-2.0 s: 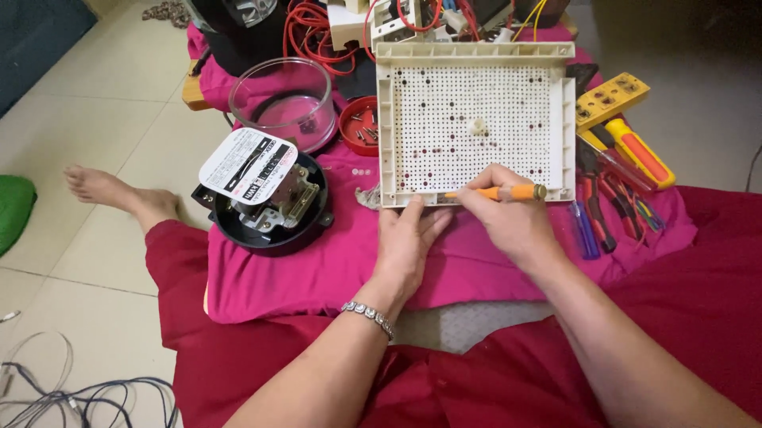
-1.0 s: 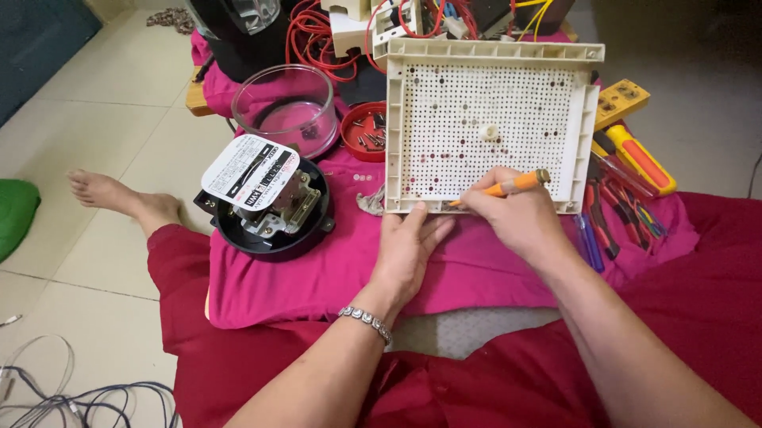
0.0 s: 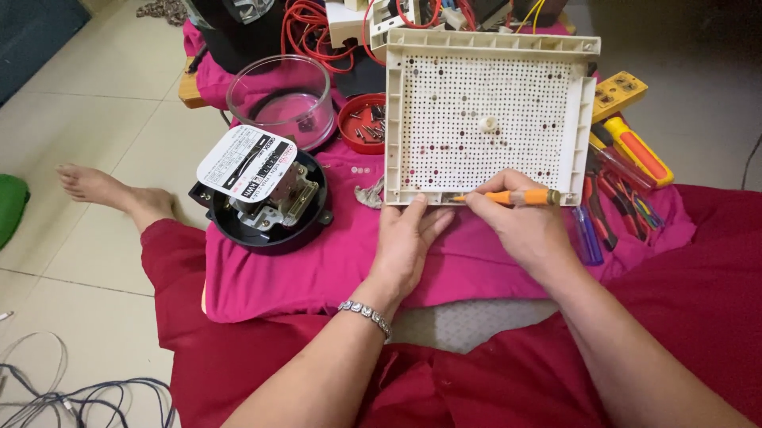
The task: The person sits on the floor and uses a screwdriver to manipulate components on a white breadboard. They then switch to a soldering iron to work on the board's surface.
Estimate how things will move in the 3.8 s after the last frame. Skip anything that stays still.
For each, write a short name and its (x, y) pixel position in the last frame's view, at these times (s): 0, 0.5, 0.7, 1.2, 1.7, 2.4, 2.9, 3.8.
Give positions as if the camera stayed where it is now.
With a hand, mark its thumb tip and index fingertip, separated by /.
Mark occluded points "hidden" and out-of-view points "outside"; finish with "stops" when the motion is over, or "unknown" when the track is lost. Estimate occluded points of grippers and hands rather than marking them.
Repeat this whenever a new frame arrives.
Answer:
orange-handled screwdriver: (510, 197) (503, 194) (506, 200) (500, 198) (517, 199) (492, 216) (486, 221) (497, 216)
right hand: (469, 201)/(474, 200) (465, 202)/(469, 201) (467, 206)/(470, 206) (463, 204)/(467, 202) (478, 204)/(483, 203) (463, 206)/(466, 202) (455, 208)/(460, 209) (467, 206)/(475, 206)

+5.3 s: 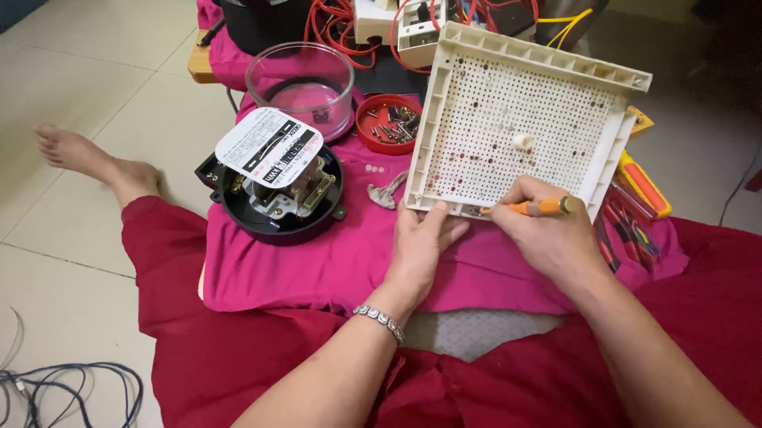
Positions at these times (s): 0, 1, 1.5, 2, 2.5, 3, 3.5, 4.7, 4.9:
orange-handled screwdriver: (532, 208) (525, 219) (528, 221) (544, 235) (522, 224) (533, 235) (496, 239) (518, 245) (528, 224)
right hand: (501, 215)/(501, 211) (498, 222)/(497, 223) (501, 222)/(501, 224) (511, 230)/(509, 224) (495, 222)/(495, 221) (496, 225)/(498, 223) (482, 226)/(488, 227) (494, 227)/(495, 223) (495, 218)/(500, 215)

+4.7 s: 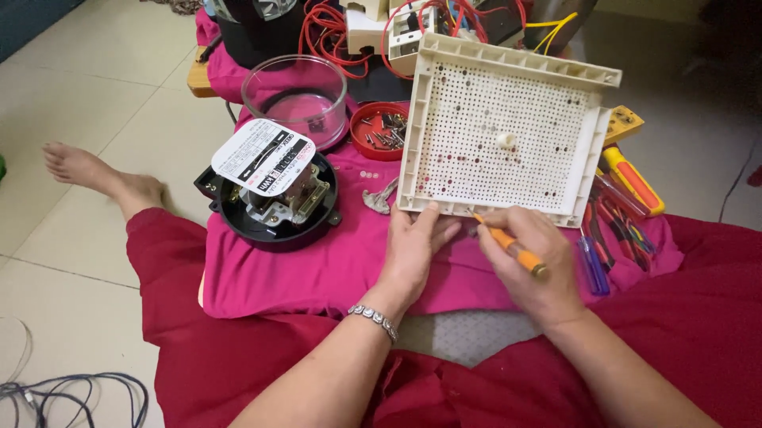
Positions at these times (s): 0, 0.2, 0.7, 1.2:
orange-handled screwdriver: (511, 246) (520, 224) (512, 239) (496, 233)

